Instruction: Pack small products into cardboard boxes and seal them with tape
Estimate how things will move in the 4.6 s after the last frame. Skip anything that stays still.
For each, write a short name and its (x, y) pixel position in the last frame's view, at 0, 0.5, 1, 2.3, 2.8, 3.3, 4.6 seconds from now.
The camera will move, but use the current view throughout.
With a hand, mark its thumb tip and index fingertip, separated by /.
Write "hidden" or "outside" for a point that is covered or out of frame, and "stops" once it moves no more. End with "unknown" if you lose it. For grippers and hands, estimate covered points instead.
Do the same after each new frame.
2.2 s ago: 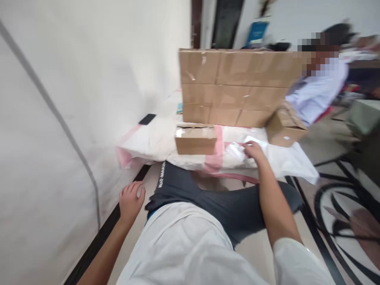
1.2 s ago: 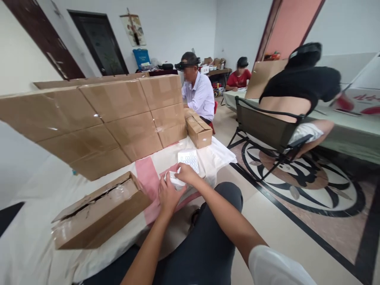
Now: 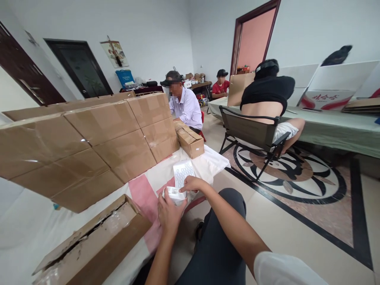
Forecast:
left hand: (183, 197)/(165, 188) (182, 198)/(165, 189) (183, 197)/(166, 189) (182, 197)/(165, 189) (182, 197)/(165, 189) (172, 196)/(164, 189) (164, 205)/(165, 204)
right hand: (178, 194)/(187, 190) (180, 194)/(188, 194) (185, 191)/(186, 194) (189, 189)/(190, 190) (185, 180)/(182, 181) (178, 187)/(172, 189) (173, 189)/(169, 174)

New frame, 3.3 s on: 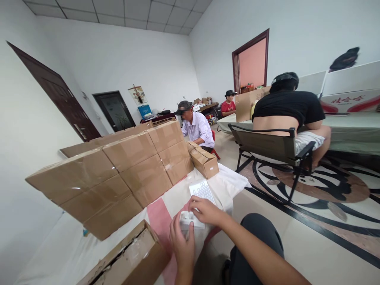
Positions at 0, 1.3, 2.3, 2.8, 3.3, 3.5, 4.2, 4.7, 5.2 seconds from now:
small cardboard box with taped seam: (131, 260) (131, 260) outside outside outside outside outside outside outside
left hand: (189, 222)/(181, 214) (182, 233)/(183, 232) outside outside (86, 280)/outside outside/(87, 282) outside (84, 273)/(84, 267) (101, 257)/(102, 261)
right hand: (195, 211)/(189, 214) (190, 214)/(185, 197) (149, 260)/(142, 220) (149, 249)/(139, 229) (144, 246)/(135, 225) (146, 246)/(136, 225) (144, 247)/(136, 225) stops

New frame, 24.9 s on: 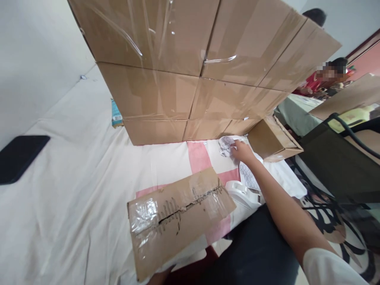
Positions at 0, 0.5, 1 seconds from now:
white paper packet: (229, 145) (233, 145) (242, 151)
right hand: (234, 149)/(231, 143) (244, 144)/(242, 147) (250, 171)/(249, 176)

